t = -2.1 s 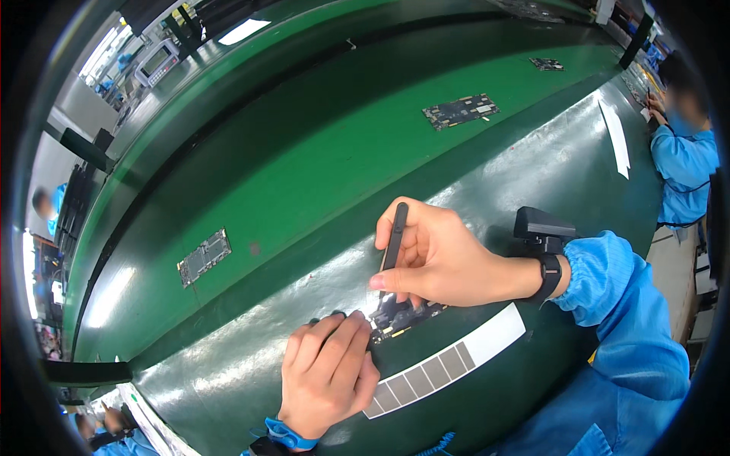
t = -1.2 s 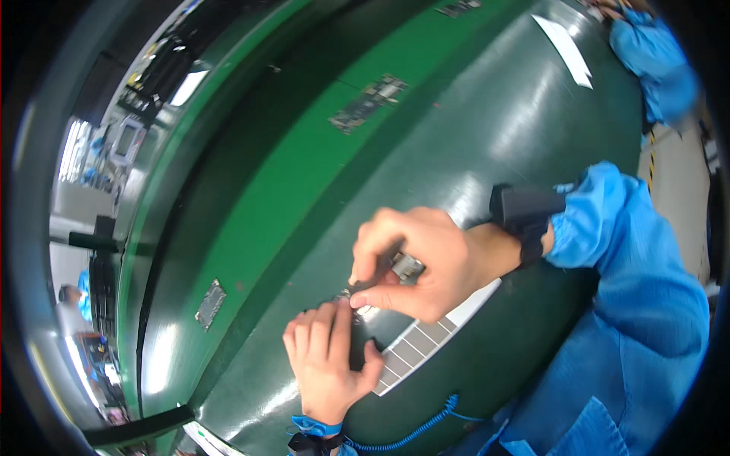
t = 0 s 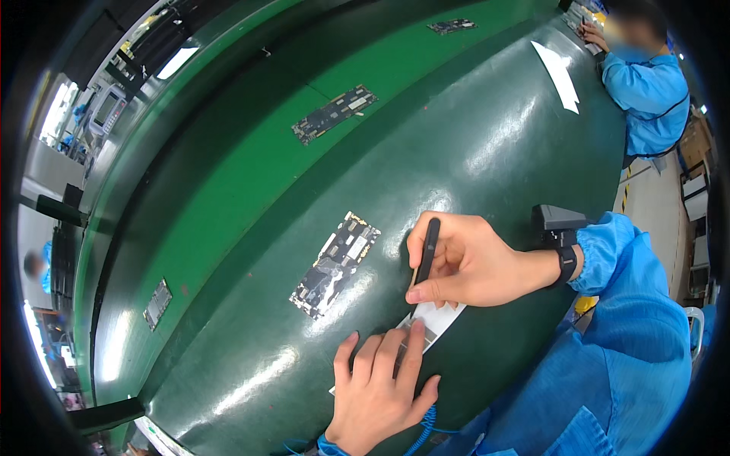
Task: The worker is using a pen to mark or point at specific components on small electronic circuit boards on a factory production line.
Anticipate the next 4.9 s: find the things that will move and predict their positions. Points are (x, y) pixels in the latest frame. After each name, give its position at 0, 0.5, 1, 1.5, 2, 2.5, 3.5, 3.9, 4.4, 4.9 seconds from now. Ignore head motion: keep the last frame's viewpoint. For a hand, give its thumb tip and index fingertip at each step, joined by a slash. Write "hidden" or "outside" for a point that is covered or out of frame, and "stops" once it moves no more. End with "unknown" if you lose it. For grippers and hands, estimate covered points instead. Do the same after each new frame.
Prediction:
black tweezers: (425, 262) (323, 226) (340, 218) (377, 194) (488, 126) (482, 133) (475, 229) (457, 178) (463, 180) (500, 173)
black circuit board: (334, 264) (331, 286) (340, 278) (344, 259) (275, 197) (259, 192) (230, 182) stops
black circuit board: (334, 114) (334, 114) (334, 114) (334, 114) (334, 114) (318, 116) (412, 256) (426, 247) (436, 235) (459, 215)
left hand: (433, 379)/(418, 331) (349, 344)/(331, 307) (356, 336)/(337, 297) (352, 325)/(347, 287) (236, 230)/(233, 233) (286, 152)/(278, 144) (463, 343)/(462, 299) (454, 318)/(438, 275) (439, 301)/(423, 254) (452, 293)/(447, 246)
right hand: (411, 300)/(411, 264) (323, 269)/(308, 224) (336, 258)/(330, 218) (359, 221)/(367, 187) (476, 128)/(485, 121) (468, 139)/(481, 133) (463, 264)/(461, 240) (442, 206)/(447, 187) (449, 210)/(453, 188) (478, 199)/(485, 175)

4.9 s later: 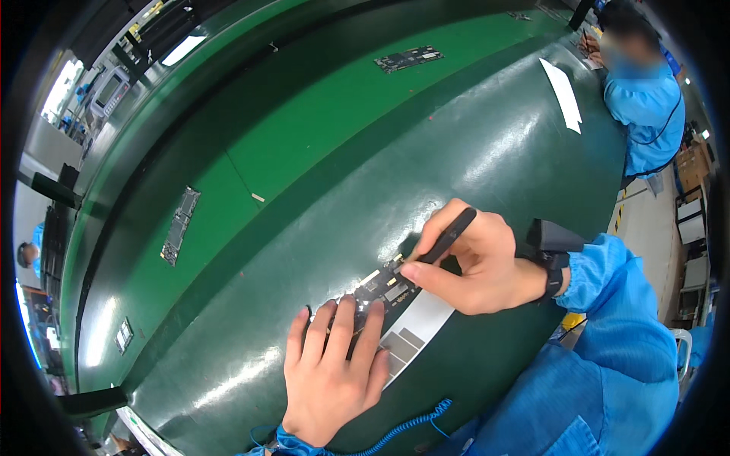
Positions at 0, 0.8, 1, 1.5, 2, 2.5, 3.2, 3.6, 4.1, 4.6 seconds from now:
black tweezers: (439, 245) (417, 222) (366, 238) (388, 218) (464, 227) (471, 230) (432, 190) (435, 189) (533, 134) (523, 115)
black circuit board: (371, 299) (372, 284) (372, 284) (363, 278) (400, 259) (412, 242) (405, 239) (410, 233) (463, 208) (313, 101)
left hand: (379, 353)/(376, 309) (433, 368)/(428, 322) (382, 351)/(371, 319) (367, 324)/(358, 291) (371, 316)/(367, 278) (450, 330)/(454, 292) (394, 305)/(396, 267) (401, 302)/(407, 260) (441, 249)/(432, 216) (286, 99)/(263, 92)
right hand: (407, 274)/(419, 248) (392, 269)/(399, 240) (346, 268)/(360, 241) (365, 244)/(379, 225) (438, 251)/(446, 233) (461, 259)/(464, 238) (411, 223)/(424, 197) (415, 217)/(427, 194) (509, 144)/(524, 132) (517, 111)/(522, 108)

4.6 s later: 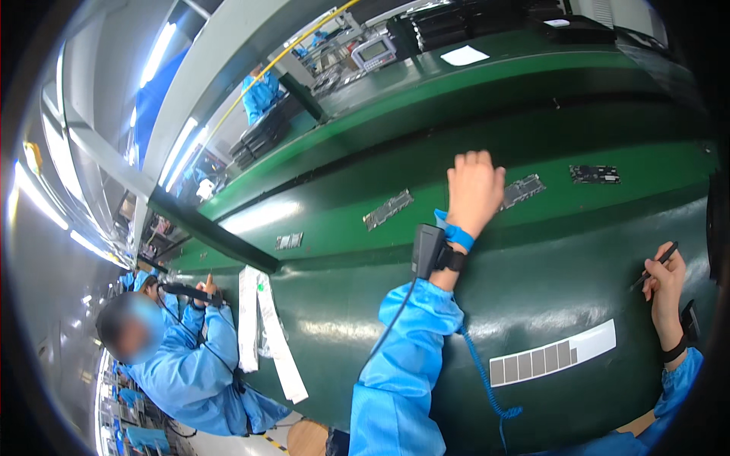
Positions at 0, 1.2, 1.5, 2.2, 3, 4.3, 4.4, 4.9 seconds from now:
black tweezers: (655, 264) (643, 296) (631, 313) (634, 239) (620, 244) (693, 194) (665, 238) (642, 285)
black circuit board: (594, 173) (594, 173) (594, 173) (594, 273) (598, 283) (614, 266) stops
left hand: (504, 173)/(491, 160) (582, 343)/(600, 322) (566, 360)/(597, 348) (569, 287)/(581, 267) (571, 306)/(587, 287) (595, 318)/(612, 289) (601, 334)/(615, 303) (597, 342)/(612, 324)
right hand: (651, 258)/(657, 257) (629, 308)/(637, 291) (616, 328)/(625, 311) (619, 246)/(629, 233) (604, 259)/(616, 233) (677, 206)/(686, 193) (654, 253)/(660, 235) (631, 301)/(636, 281)

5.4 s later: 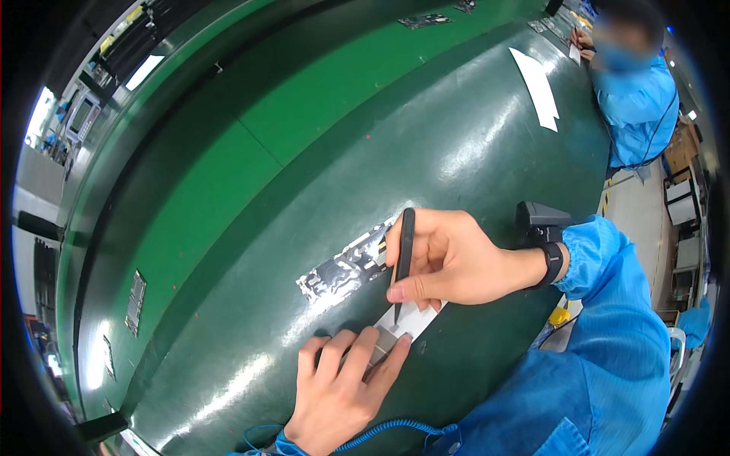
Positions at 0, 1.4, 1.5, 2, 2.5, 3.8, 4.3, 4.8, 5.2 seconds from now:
black tweezers: (403, 260) (341, 216) (350, 203) (379, 183) (369, 190) (397, 151) (421, 102) (413, 104) (408, 110)
black circuit board: (348, 266) (334, 267) (340, 262) (355, 248) (353, 245) (395, 252) (269, 93) stops
black circuit board: (423, 21) (423, 21) (423, 21) (423, 21) (423, 21) (423, 21) (423, 21) (423, 21) (401, 19)
left hand: (383, 375)/(399, 342) (325, 322)/(335, 293) (327, 321)/(339, 288) (325, 323)/(335, 288) (324, 313)/(335, 278) (362, 278)/(363, 254) (214, 159)/(197, 124) (183, 115)/(182, 108) (343, 66)/(327, 44)
right hand: (391, 301)/(387, 265) (330, 250)/(333, 218) (335, 239)/(339, 207) (365, 215)/(365, 185) (360, 221)/(364, 192) (379, 167)/(388, 151) (406, 103)/(414, 102) (401, 105)/(411, 105) (393, 114)/(404, 110)

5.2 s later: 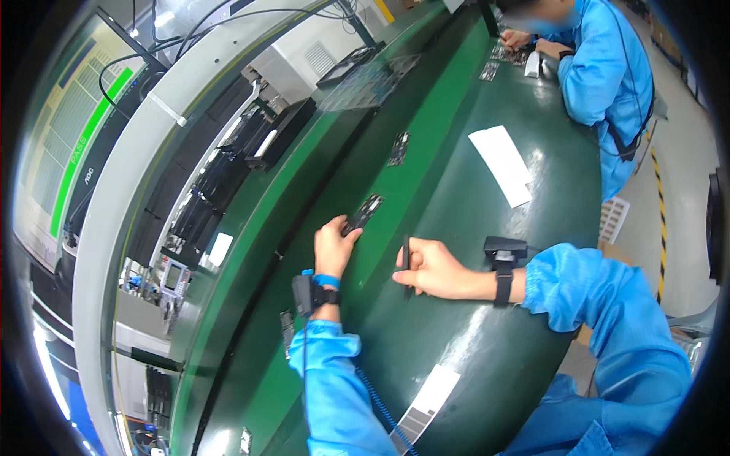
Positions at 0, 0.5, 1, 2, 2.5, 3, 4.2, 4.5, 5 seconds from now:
black tweezers: (406, 266) (407, 255) (430, 375) (379, 342) (407, 347) (456, 348) (375, 345) (379, 335) (379, 334)
black circuit board: (362, 214) (367, 391) (373, 397) (391, 377) (395, 373) (390, 374) (394, 379) (397, 373) (399, 370)
left hand: (360, 232)/(343, 217) (354, 422)/(334, 401) (446, 429)/(442, 407) (401, 399)/(393, 384) (407, 399)/(405, 378) (468, 412)/(463, 387) (404, 402)/(397, 392) (403, 393)/(394, 382) (405, 391)/(396, 379)
right hand: (396, 274)/(404, 266) (394, 268)/(400, 257) (433, 396)/(425, 379) (382, 364)/(375, 347) (397, 355)/(395, 349) (458, 364)/(448, 354) (376, 366)/(368, 348) (378, 354)/(370, 335) (378, 349)/(376, 334)

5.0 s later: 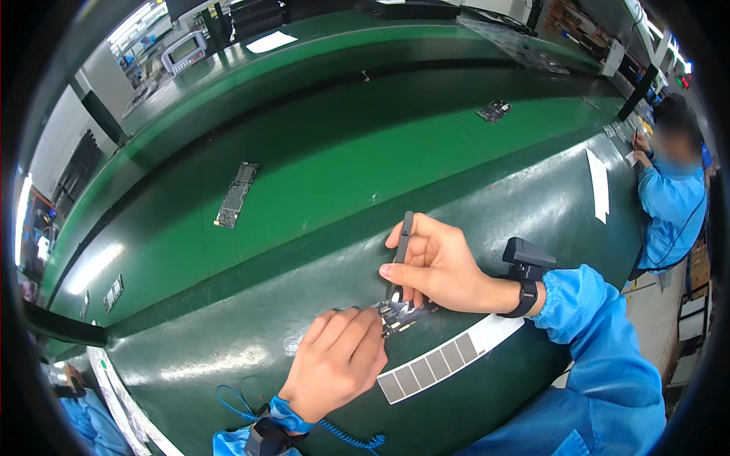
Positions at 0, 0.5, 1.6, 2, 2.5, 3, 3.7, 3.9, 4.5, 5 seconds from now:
black tweezers: (399, 251) (398, 268) (501, 266) (437, 253) (424, 259) (423, 264) (483, 210) (545, 217) (572, 265) (501, 301)
black circuit board: (396, 315) (394, 322) (432, 296) (423, 306) (419, 303) (421, 308) (453, 294) (449, 261) (420, 209) (394, 167)
black circuit board: (493, 111) (493, 111) (493, 111) (493, 111) (493, 111) (493, 111) (493, 111) (493, 111) (502, 117) (531, 284)
left hand: (373, 342)/(380, 323) (371, 343)/(384, 319) (444, 391)/(468, 361) (387, 348)/(401, 329) (388, 347)/(399, 325) (390, 346)/(400, 325) (404, 340)/(399, 315) (389, 280)/(389, 267) (435, 129)/(420, 109) (426, 322)/(434, 289)
right hand: (386, 270)/(392, 248) (384, 283)/(392, 269) (480, 291)/(482, 271) (423, 281)/(422, 246) (414, 289)/(412, 254) (413, 291)/(414, 261) (472, 221)/(482, 201) (535, 218)/(542, 206) (562, 270)/(564, 260) (491, 326)/(495, 305)

